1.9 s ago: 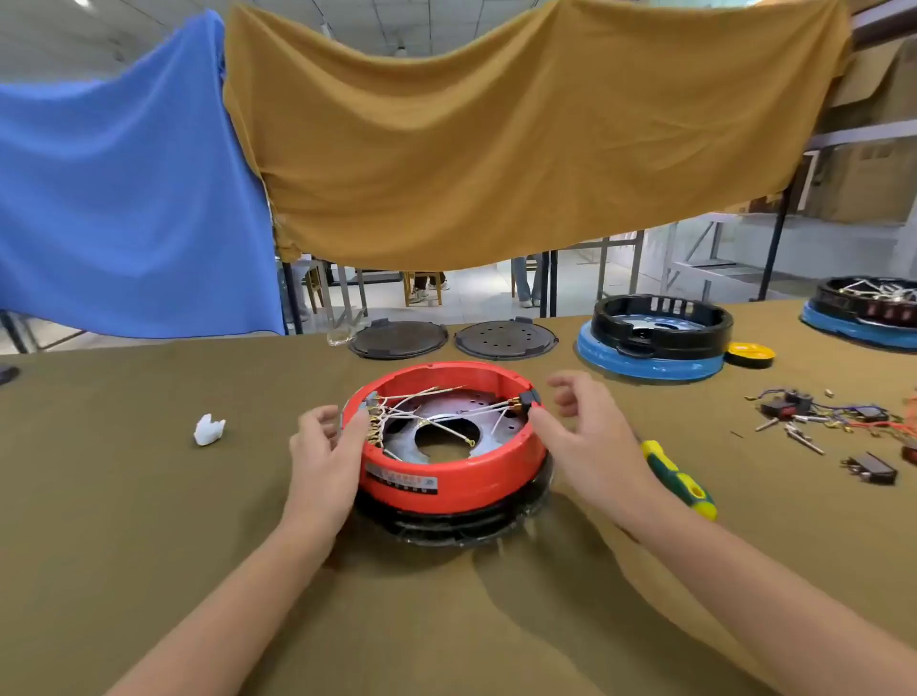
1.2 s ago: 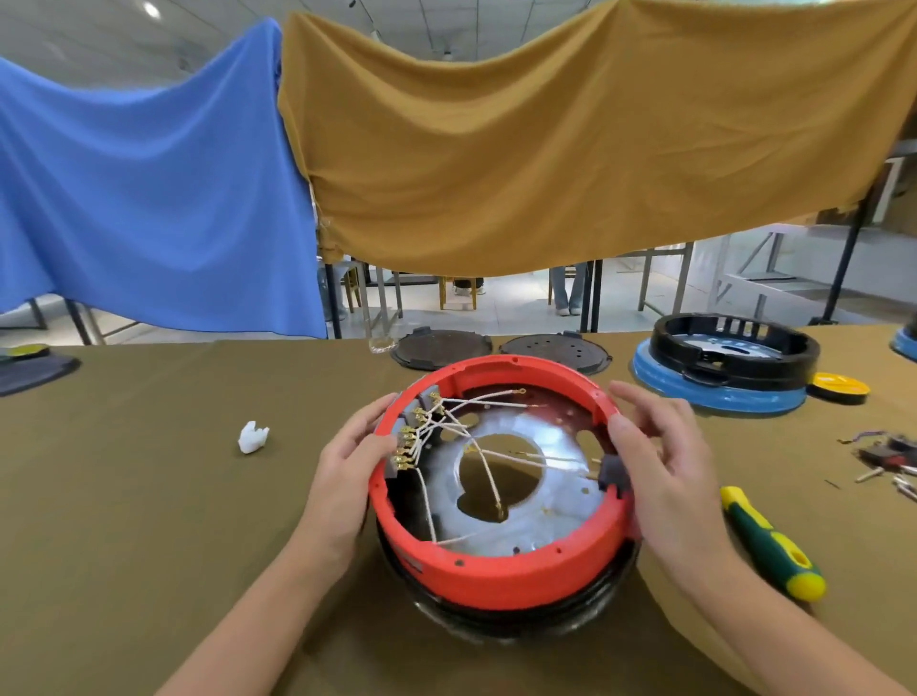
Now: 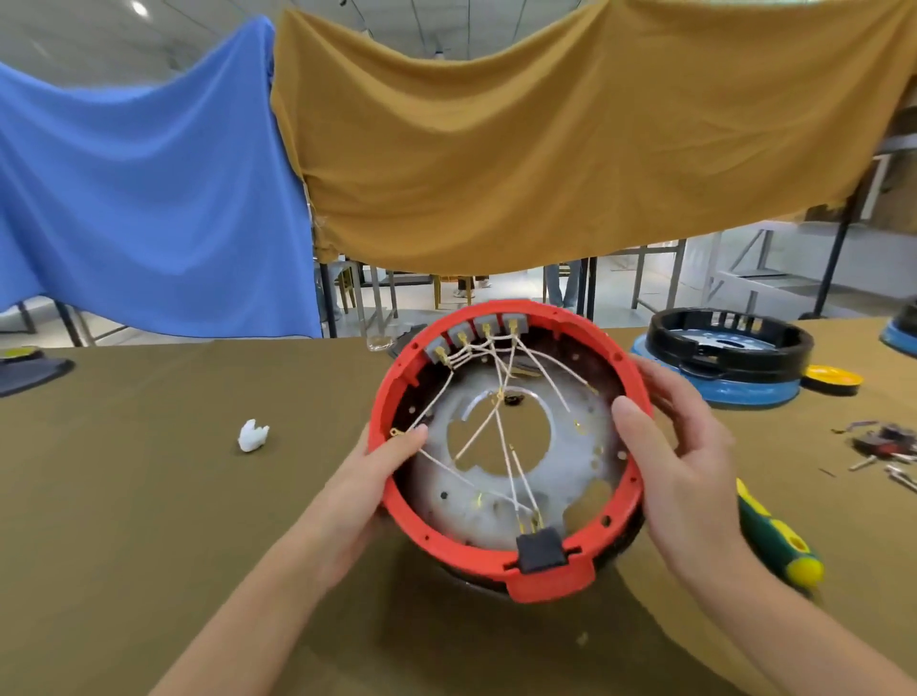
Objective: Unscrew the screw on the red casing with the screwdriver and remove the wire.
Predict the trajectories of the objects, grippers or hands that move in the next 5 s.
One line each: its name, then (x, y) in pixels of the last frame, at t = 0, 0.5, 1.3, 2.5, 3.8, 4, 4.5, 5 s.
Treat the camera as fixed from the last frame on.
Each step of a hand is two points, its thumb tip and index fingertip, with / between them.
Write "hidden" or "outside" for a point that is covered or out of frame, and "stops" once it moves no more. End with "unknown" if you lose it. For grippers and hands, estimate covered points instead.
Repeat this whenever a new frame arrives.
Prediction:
red round casing with wires: (510, 448) (500, 431) (493, 529) (479, 562) (517, 591) (518, 583) stops
slim silver screwdriver: (697, 564) (697, 564) (697, 564) (684, 559) (548, 404) (510, 377) (516, 377) (514, 395)
left hand: (432, 430)/(438, 413) (407, 413)/(411, 375) (404, 440)/(422, 464) (391, 463)/(393, 448) (425, 471)/(436, 463) (480, 473)/(471, 443) (497, 474)/(470, 451) (488, 468)/(454, 456)
right hand: (622, 400)/(626, 361) (609, 428)/(632, 356) (572, 428)/(569, 452) (630, 521)/(662, 539) (547, 406)/(534, 386) (493, 390)/(494, 377) (512, 350)/(513, 348) (502, 366)/(512, 375)

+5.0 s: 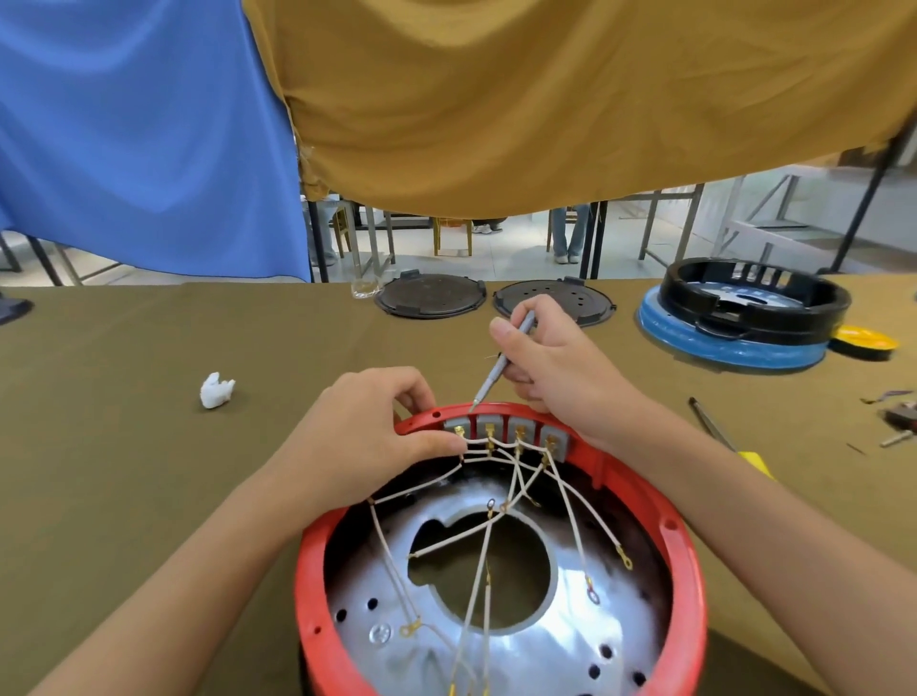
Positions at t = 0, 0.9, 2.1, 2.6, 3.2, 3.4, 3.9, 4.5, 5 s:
red round casing with wires: (500, 567) (502, 541) stops
slim silver screwdriver: (503, 360) (482, 340) (466, 363) (472, 360) (468, 364) (470, 353) (469, 362) (452, 353) (479, 348)
left hand: (472, 440)/(434, 425) (470, 414)/(425, 416) stops
right hand: (494, 321)/(504, 331) (472, 313)/(486, 317) (447, 345)/(462, 339) (454, 327)/(470, 330) (449, 335)/(463, 334) (453, 323)/(469, 327) (451, 328)/(465, 330) (435, 334)/(442, 329) (462, 315)/(475, 316)

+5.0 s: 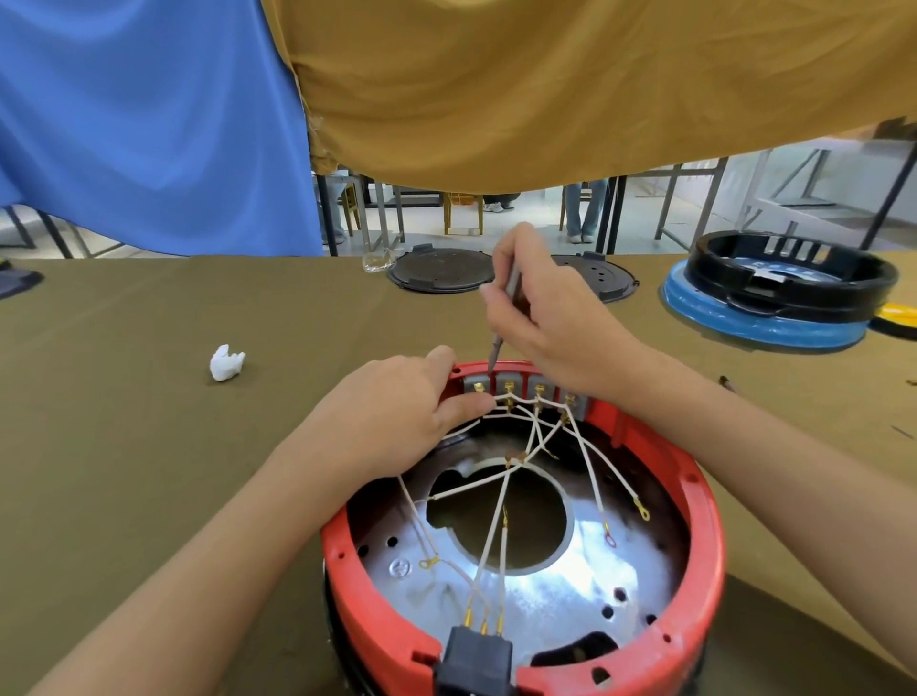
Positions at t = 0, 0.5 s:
left hand: (493, 390)/(436, 395) (505, 401)/(492, 400)

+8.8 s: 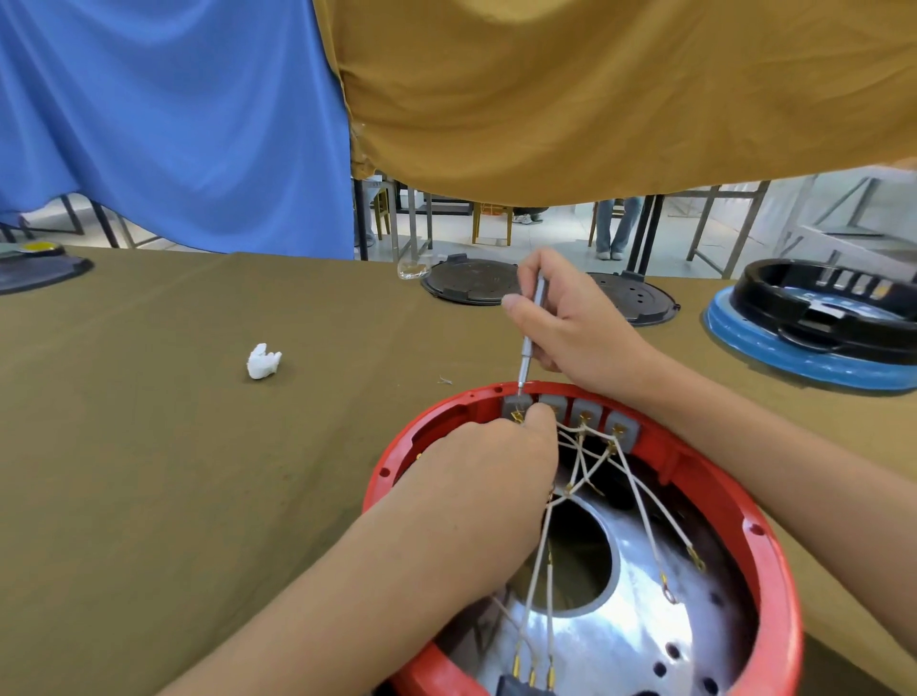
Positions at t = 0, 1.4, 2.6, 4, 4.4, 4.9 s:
slim silver screwdriver: (530, 333) (572, 363) (559, 374) (546, 359) (546, 360) (545, 370)
left hand: (538, 449)/(540, 418) (529, 474)/(509, 451) (531, 467)/(523, 461) (528, 468)/(524, 465) (529, 468)/(523, 465) (536, 473)/(525, 465)
right hand: (507, 293)/(526, 297) (548, 337)/(571, 341) (532, 353)/(555, 364) (526, 339)/(535, 328) (526, 339)/(536, 329) (515, 359)/(528, 331)

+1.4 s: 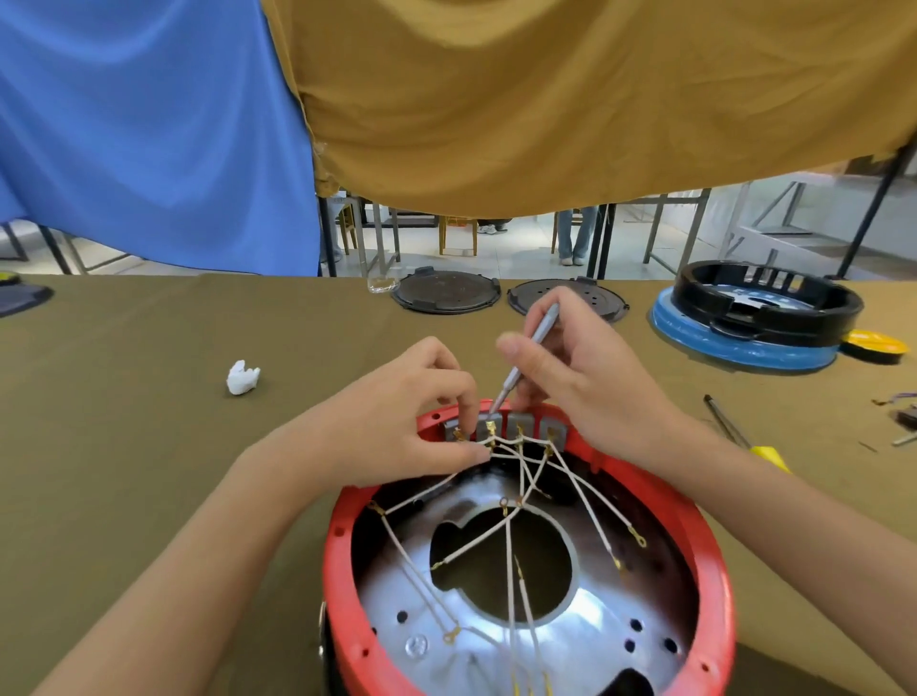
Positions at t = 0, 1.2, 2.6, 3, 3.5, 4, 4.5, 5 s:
slim silver screwdriver: (524, 357) (515, 367) (505, 357) (506, 358) (503, 365) (503, 360) stops
left hand: (494, 456)/(476, 437) (496, 450)/(489, 446) stops
right hand: (503, 336)/(523, 339) (490, 351)/(511, 359) (487, 340)/(494, 330) (487, 340)/(495, 331) (477, 357)/(487, 332) (478, 349)/(486, 326) (485, 337)/(488, 327) (481, 337)/(483, 325)

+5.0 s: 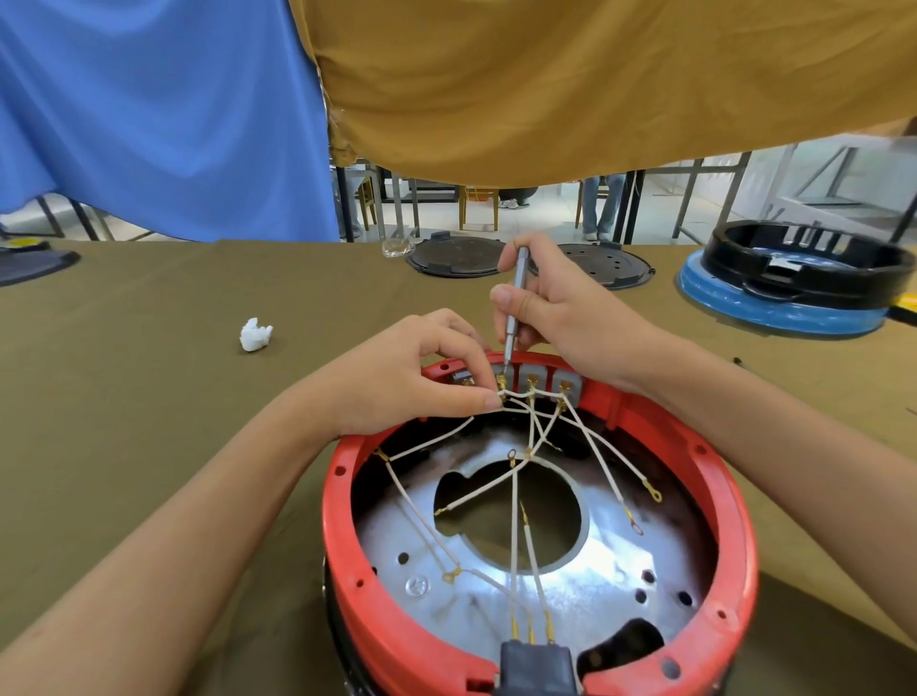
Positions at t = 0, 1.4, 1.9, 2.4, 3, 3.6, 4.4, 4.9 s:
right hand: (493, 286)/(495, 274) (493, 283)/(500, 275) (490, 289)/(498, 287) (491, 285)/(499, 275) (489, 286)/(501, 284) (479, 292)/(490, 292) (487, 285)/(498, 284) (495, 284)/(506, 281)

